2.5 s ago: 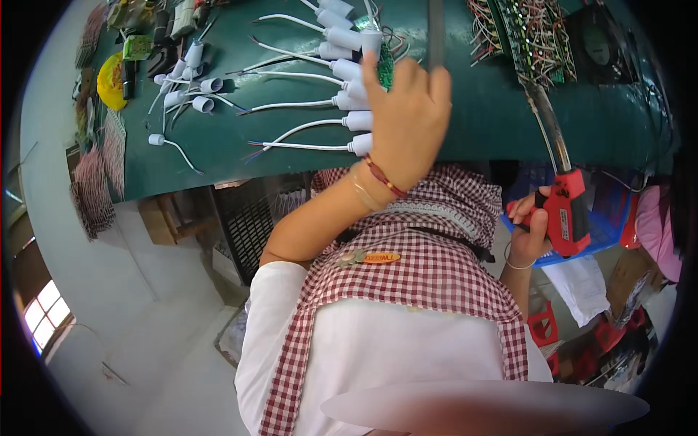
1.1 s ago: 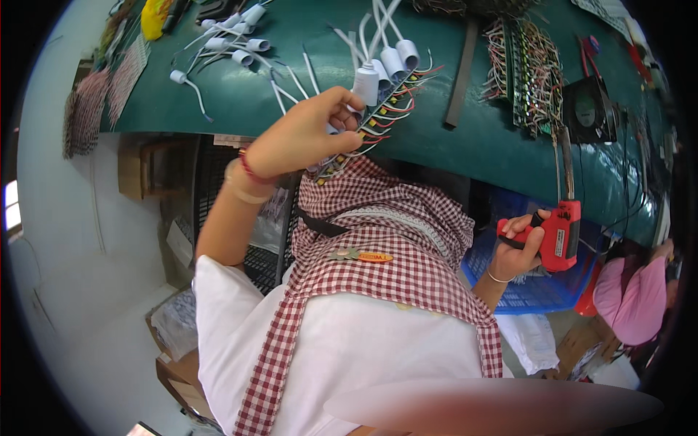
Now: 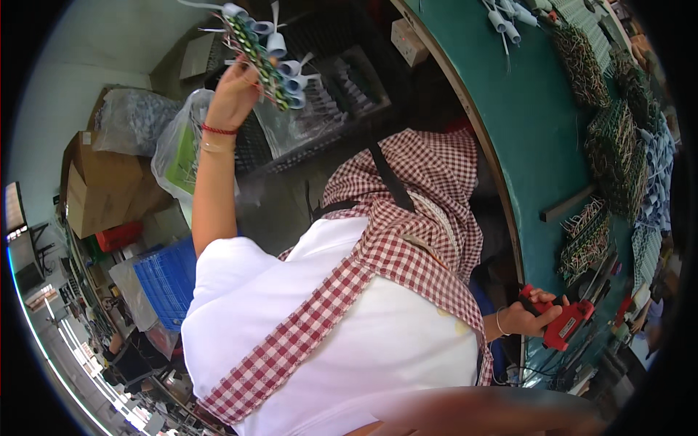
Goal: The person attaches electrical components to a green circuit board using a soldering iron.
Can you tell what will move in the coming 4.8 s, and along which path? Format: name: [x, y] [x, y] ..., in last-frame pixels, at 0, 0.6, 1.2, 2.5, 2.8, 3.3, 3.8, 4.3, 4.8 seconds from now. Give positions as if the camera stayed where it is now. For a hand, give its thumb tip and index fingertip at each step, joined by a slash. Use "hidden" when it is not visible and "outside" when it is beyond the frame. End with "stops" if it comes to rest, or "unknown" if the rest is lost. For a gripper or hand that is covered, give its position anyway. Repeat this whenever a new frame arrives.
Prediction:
red soldering gun: [567, 322] [572, 325] [577, 331] [521, 344] [531, 335] [529, 336] [530, 331] [552, 330] [554, 327]
circuit board strip with white sockets: [260, 60] [307, 94] [319, 94] hidden hidden hidden hidden hidden hidden
green circuit board strip: hidden hidden hidden [553, 195] [551, 196] [551, 194] [568, 194] [550, 183] [551, 187]
left hand: [249, 69]/[259, 49] [310, 82]/[308, 84] [431, 144]/[428, 147] [550, 199]/[548, 196] [558, 193]/[547, 186] [554, 195]/[547, 179] [572, 183]/[569, 189] [540, 183]/[535, 178] [541, 188]/[534, 182]
right hand: [563, 306]/[567, 295] [567, 310]/[571, 300] [573, 321]/[575, 306] [520, 336]/[522, 328] [530, 326]/[530, 320] [529, 327]/[527, 320] [529, 320]/[526, 315] [547, 322]/[550, 308] [546, 320]/[551, 306]

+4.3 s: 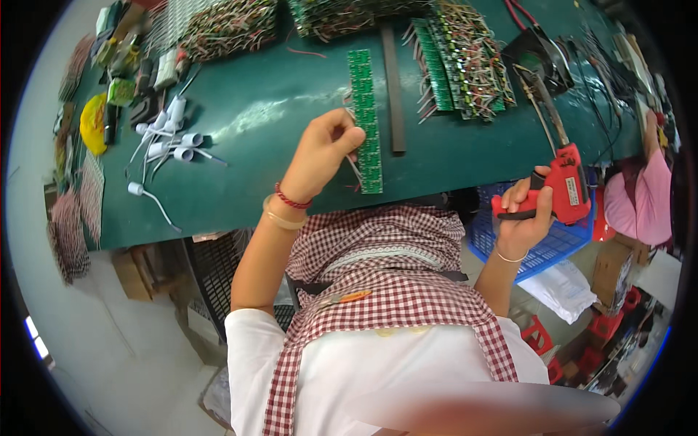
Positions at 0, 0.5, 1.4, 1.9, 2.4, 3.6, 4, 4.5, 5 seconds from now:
red soldering gun: [565, 183] [563, 181] [567, 178] [565, 173] stops
green circuit board strip: [365, 120] [369, 127] [350, 102] [349, 153] [349, 153] [345, 109] [342, 106] [348, 131] [351, 131]
dark flat metal bar: [394, 87] [394, 87] [391, 73] [371, 69] [368, 83] [361, 86] [358, 83] [370, 87] [366, 102]
left hand: [363, 133]/[355, 140] [369, 138]/[358, 147] [401, 132]/[390, 112] [372, 102]/[366, 74] [371, 130]/[368, 101] [376, 145]/[360, 106] [375, 141]/[358, 98] [368, 144]/[364, 101] [373, 160]/[361, 114]

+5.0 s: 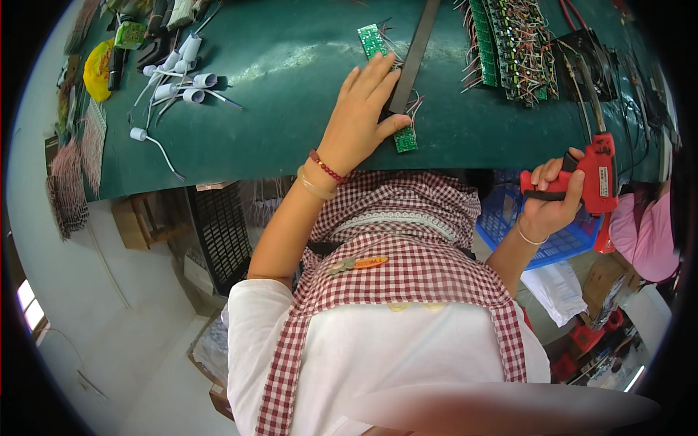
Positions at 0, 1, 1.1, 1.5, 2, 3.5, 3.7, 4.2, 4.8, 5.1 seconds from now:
red soldering gun: [597, 171] [600, 164] [603, 164] [609, 170] [605, 152] [603, 159] [605, 161] [609, 163] [600, 150] [595, 145]
white socket with cable: hidden hidden hidden hidden [164, 54] [179, 63] [187, 54] [208, 93] [254, 170] [254, 170]
bunch of white sockets with cables: [181, 76] [181, 76] [181, 76] [183, 73] [256, 74] [259, 56] stops
left hand: [408, 120]/[402, 72] [421, 122]/[407, 75] [424, 125]/[412, 76] [177, 63]/[156, 58] [225, 70]/[204, 59] [191, 56]/[193, 46] [204, 44]/[203, 37] [182, 47]/[176, 44] [214, 118]/[229, 105] [246, 124]/[245, 101]

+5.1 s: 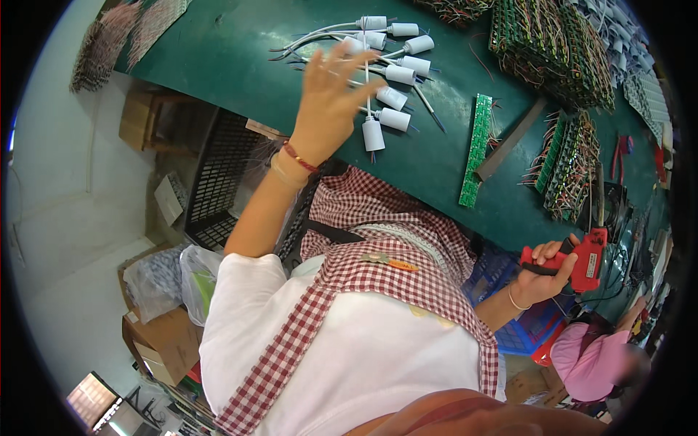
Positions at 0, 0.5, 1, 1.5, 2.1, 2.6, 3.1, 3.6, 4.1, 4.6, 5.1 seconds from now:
red soldering gun: [588, 258] [589, 261] [591, 255] [589, 259] [587, 257] [585, 247] [571, 234] [553, 211] [544, 209] stops
white socket with cable: [353, 46] [353, 46] [353, 46] [366, 47] [230, 27] [415, 112] [475, 88] [482, 84] [482, 88] stops
left hand: [350, 94]/[366, 76] [371, 105]/[376, 102] [367, 47]/[350, 43] [365, 29]/[343, 32] [269, 22]/[234, 6] [422, 129]/[419, 105] [463, 102]/[479, 89] [471, 109]/[484, 102] [477, 114]/[484, 109] [478, 115]/[485, 111] unknown
right hand: [576, 259]/[573, 235] [577, 259]/[575, 236] [579, 254]/[576, 232] [576, 257]/[573, 235] [575, 259]/[572, 235] [571, 247]/[566, 222] [555, 238]/[549, 217] [533, 214]/[528, 201] [521, 212]/[520, 202] [520, 211]/[521, 203] [520, 211]/[513, 218]

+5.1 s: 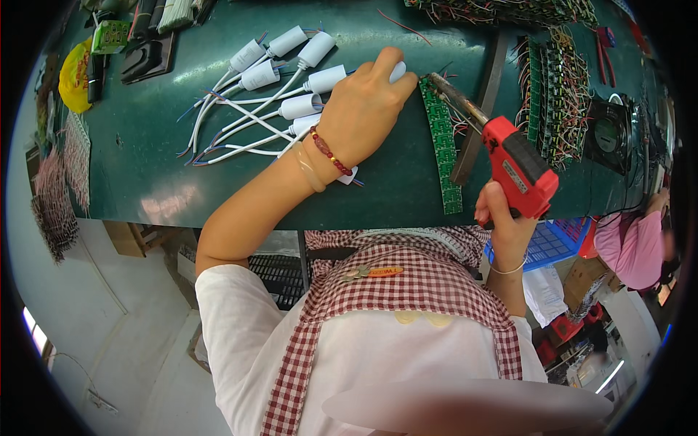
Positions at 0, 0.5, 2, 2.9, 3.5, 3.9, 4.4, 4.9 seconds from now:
red soldering gun: [515, 165] [518, 165] [515, 170] [522, 174] [525, 175] [527, 174] [534, 180] [541, 186]
white socket with cable: [395, 72] [397, 72] [399, 74] [400, 75] [400, 75] [399, 75] [406, 70] [412, 51]
right hand: [491, 182]/[487, 186] [486, 184]/[491, 184] [488, 187]/[491, 177] [492, 188]/[494, 174] stops

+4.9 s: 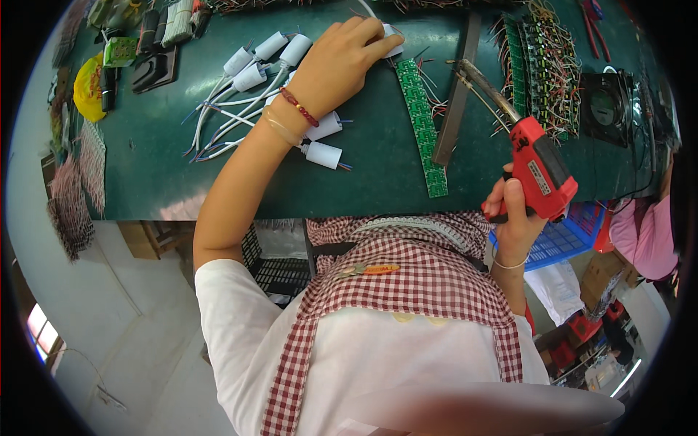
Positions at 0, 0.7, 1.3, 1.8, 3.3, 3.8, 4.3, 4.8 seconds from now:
red soldering gun: [539, 166] [531, 162] [524, 159] [518, 161] [511, 167] [504, 170] [514, 171] [506, 168]
white socket with cable: [324, 125] [336, 67] [380, 78] [379, 83] stops
left hand: [365, 53]/[399, 42] [345, 79]/[338, 50] [386, 86]/[393, 73] [389, 97]/[397, 83] stops

